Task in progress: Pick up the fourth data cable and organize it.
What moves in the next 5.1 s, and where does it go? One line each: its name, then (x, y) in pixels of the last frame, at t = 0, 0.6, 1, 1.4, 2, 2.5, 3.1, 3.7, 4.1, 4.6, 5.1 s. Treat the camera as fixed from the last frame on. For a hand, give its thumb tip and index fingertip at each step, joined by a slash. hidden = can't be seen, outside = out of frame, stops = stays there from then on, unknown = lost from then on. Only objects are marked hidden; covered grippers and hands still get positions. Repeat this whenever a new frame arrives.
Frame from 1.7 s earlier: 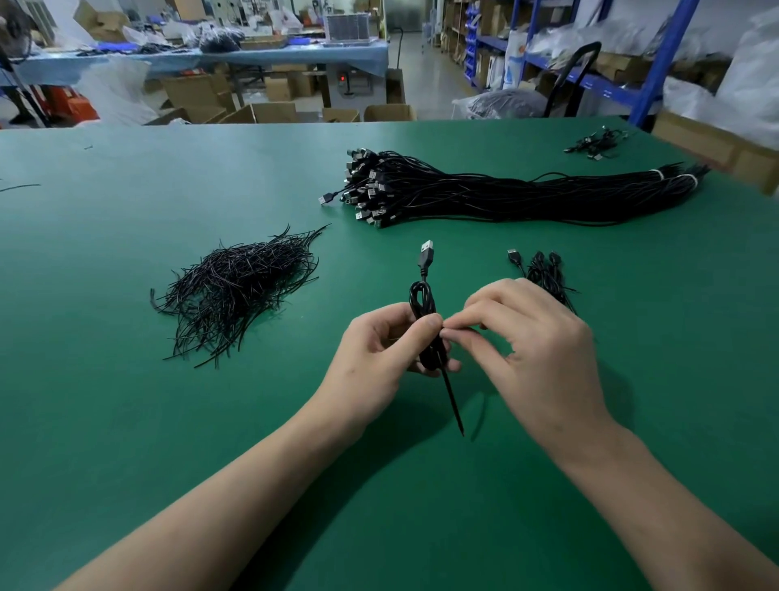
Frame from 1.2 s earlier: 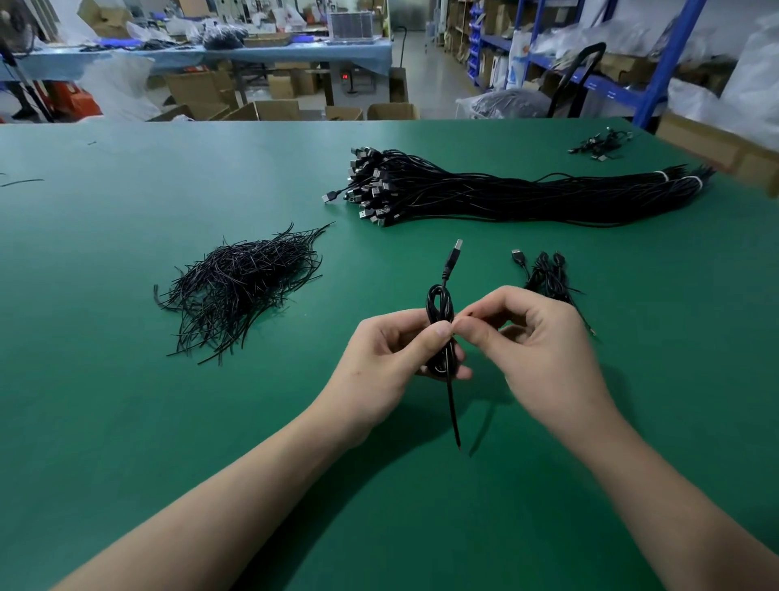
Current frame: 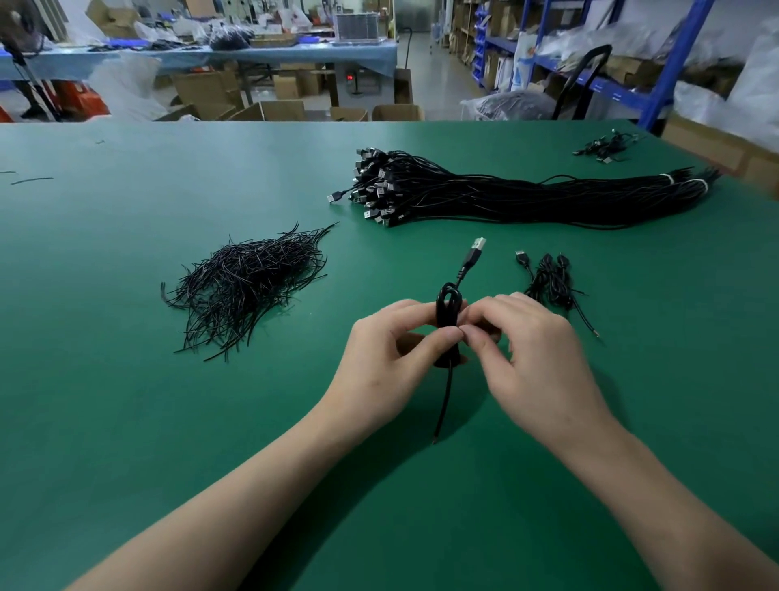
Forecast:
black USB cable with twist tie: (448, 327) (472, 343) (450, 329) (452, 324) (454, 334) (438, 352) (456, 326) (438, 322) (446, 328) (432, 312) (555, 263)
left hand: (451, 330)/(464, 311) (437, 329)/(475, 309) (457, 324)/(431, 307) (451, 336)/(457, 314) (450, 318)/(445, 305) (439, 347)/(451, 345) (445, 335)/(466, 302) (442, 326)/(448, 299) (449, 336)/(453, 315) (436, 315)/(442, 295) (430, 316)/(443, 301)
right hand: (465, 330)/(463, 333) (467, 341)/(464, 352) (472, 321)/(470, 332) (460, 326)/(458, 341) (478, 325)/(471, 337) (471, 346)/(463, 349) (454, 339)/(456, 351) (463, 325)/(464, 332) (462, 329)/(461, 350) (438, 333)/(428, 352) (553, 254)/(554, 289)

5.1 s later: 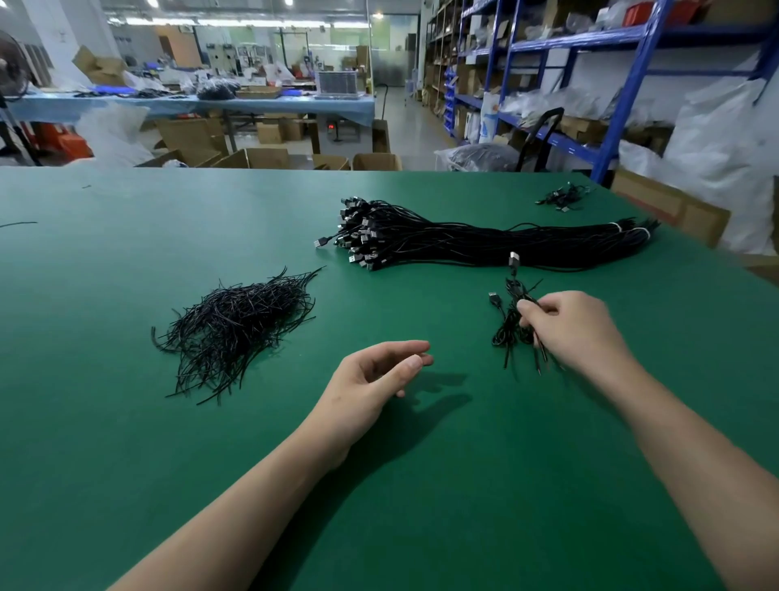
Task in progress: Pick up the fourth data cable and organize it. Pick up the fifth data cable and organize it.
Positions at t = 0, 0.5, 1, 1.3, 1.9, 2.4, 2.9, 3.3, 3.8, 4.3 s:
black USB cable with twist tie: (523, 307) (534, 321) stops
black USB cable: hidden hidden hidden hidden hidden (431, 220) (383, 199) (454, 281) (464, 294) (466, 299)
left hand: (415, 359)/(426, 345) (416, 360)/(429, 351) (415, 353)/(420, 337) (402, 289)/(397, 272) (417, 264)/(412, 255) (429, 212)/(422, 215) (332, 185)/(335, 199) (407, 351)/(426, 333) (422, 380)/(404, 352) (388, 335)/(407, 301)
right hand: (521, 300)/(524, 331) (540, 300)/(566, 344) (507, 315)/(471, 261) (406, 333)/(414, 288) (409, 328)/(419, 294) (414, 325)/(421, 299) (418, 317)/(420, 302) (431, 307)/(402, 314) (438, 314)/(410, 310) (427, 332)/(408, 339)

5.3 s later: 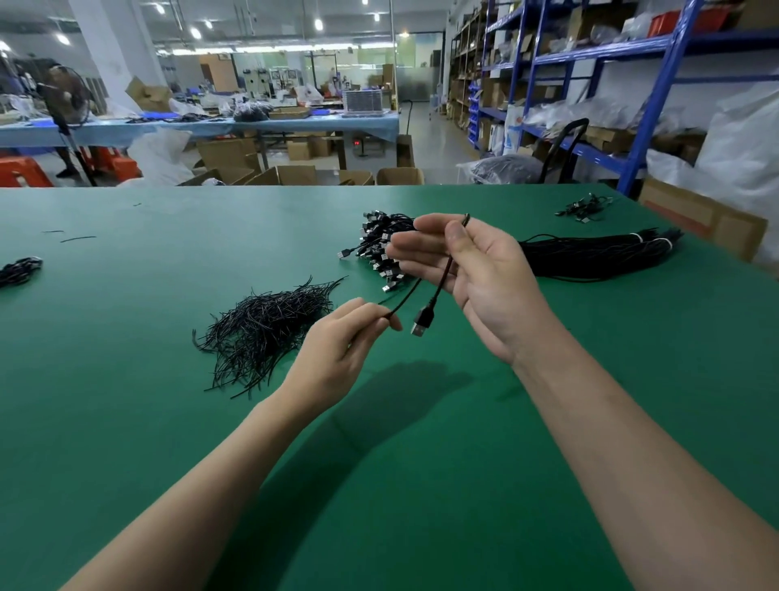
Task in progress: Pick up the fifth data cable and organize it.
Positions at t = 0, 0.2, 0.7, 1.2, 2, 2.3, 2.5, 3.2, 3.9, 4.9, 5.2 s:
black USB cable: (411, 290) (419, 302) (423, 323) (460, 339) (457, 359) (458, 333) (480, 327) (433, 353) (437, 377) (413, 352) (433, 355)
left hand: (382, 315)/(395, 324) (398, 328)/(411, 335) (406, 310)/(398, 337) (440, 339)/(455, 365) (445, 331)/(432, 330) (433, 316)/(449, 321) (455, 348)/(445, 386) (429, 358)/(417, 348) (424, 357)/(410, 364) (389, 330)/(380, 337) (423, 347)/(414, 353)
right hand: (449, 226)/(416, 233) (425, 238)/(400, 248) (421, 301)/(408, 356) (460, 292)/(440, 319) (446, 335)/(433, 379) (462, 310)/(446, 340) (477, 284)/(459, 306) (438, 356)/(426, 386) (439, 371)/(423, 393) (439, 355)/(429, 388) (464, 338)/(417, 360)

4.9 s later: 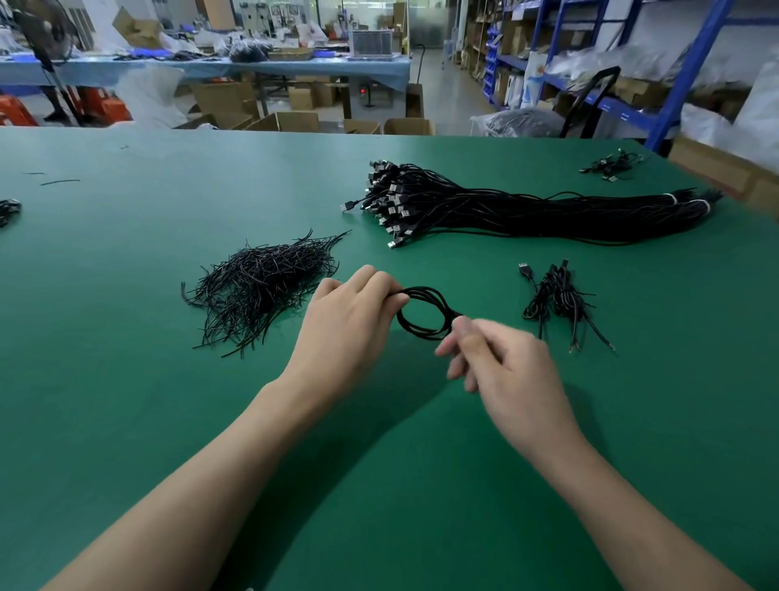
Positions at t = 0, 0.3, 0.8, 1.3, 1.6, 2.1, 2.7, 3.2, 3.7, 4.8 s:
black USB cable: (426, 313) (449, 317) (476, 330) (479, 336) (494, 325) (449, 345) (450, 336) (445, 341) (443, 341) (456, 329)
left hand: (398, 287)/(388, 295) (438, 308)/(426, 314) (459, 332)/(440, 338) (467, 351)/(438, 356) (440, 320)/(446, 328) (443, 346)/(450, 339) (462, 334)/(468, 329) (447, 317)/(452, 334) (439, 321)/(454, 330) (462, 301)/(439, 339)
right hand: (457, 317)/(442, 353) (485, 299)/(430, 322) (486, 307)/(458, 314) (470, 313)/(461, 328) (485, 311)/(476, 330) (439, 352)/(424, 358) (453, 347)/(428, 339) (438, 347)/(438, 374) (440, 346)/(454, 377) (461, 330)/(473, 352)

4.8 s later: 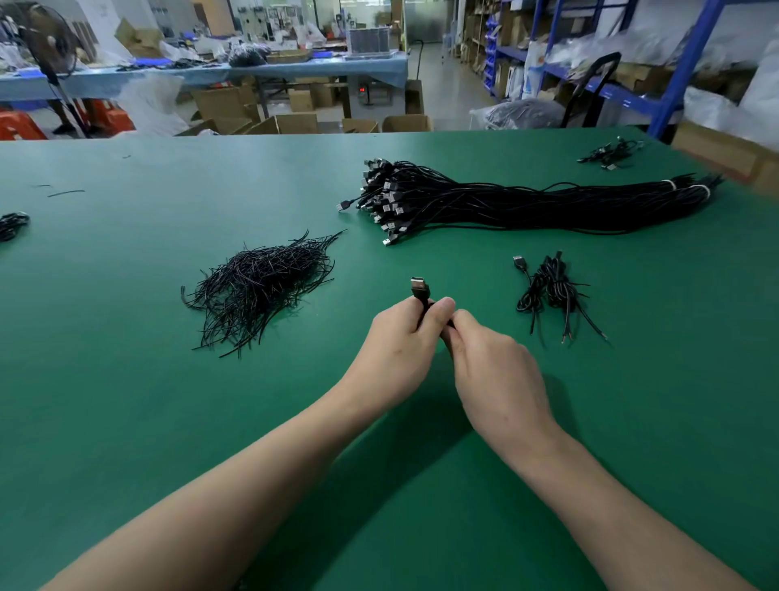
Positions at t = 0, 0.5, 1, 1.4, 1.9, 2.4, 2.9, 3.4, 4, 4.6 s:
black USB cable: (441, 323) (454, 346) (441, 345) (445, 336) (453, 322) (454, 322) (474, 314) (462, 315) (455, 311) (448, 314)
black twist tie: hidden hidden hidden hidden hidden (311, 239) (449, 313) (454, 312) stops
left hand: (446, 295)/(425, 334) (438, 302)/(440, 328) (435, 308)/(436, 332) (439, 304)/(455, 316) (313, 280)/(313, 279) (313, 250)/(311, 254) (444, 322)/(444, 319) (448, 319)/(451, 314) (440, 311)/(448, 308) (448, 328)/(451, 306)
right hand: (444, 324)/(458, 345) (448, 314)/(435, 352) (437, 327)/(447, 364) (446, 329)/(456, 360) (456, 324)/(465, 356) (456, 325)/(464, 355) (470, 309)/(463, 337) (461, 320)/(450, 342) (452, 317)/(442, 343) (447, 325)/(426, 329)

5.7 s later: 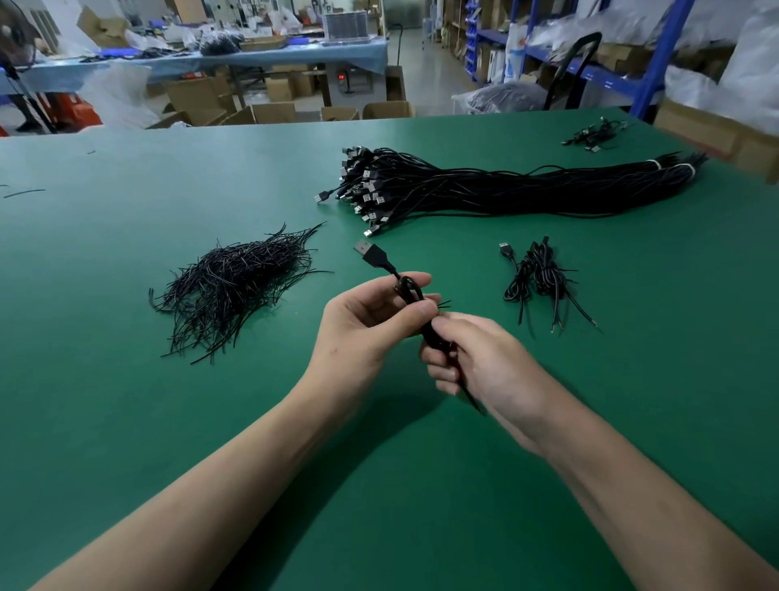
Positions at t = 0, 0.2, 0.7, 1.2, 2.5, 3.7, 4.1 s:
black USB cable: (425, 317) (422, 317) (419, 306) (410, 312) (429, 338) (427, 324) (432, 317)
black twist tie: (437, 306) (434, 305) (441, 306) (425, 304) (441, 322) (437, 307) (440, 313)
left hand: (435, 307)/(433, 278) (429, 305)/(427, 279) (434, 312)/(432, 286) (417, 305)/(419, 288) (438, 336)/(443, 315) (425, 302)/(425, 306) (443, 324)/(443, 310)
right hand: (431, 318)/(412, 336) (429, 316)/(403, 348) (435, 317)/(427, 349) (430, 315)/(431, 316) (442, 328)/(444, 333) (446, 307)/(450, 325) (444, 310)/(447, 331)

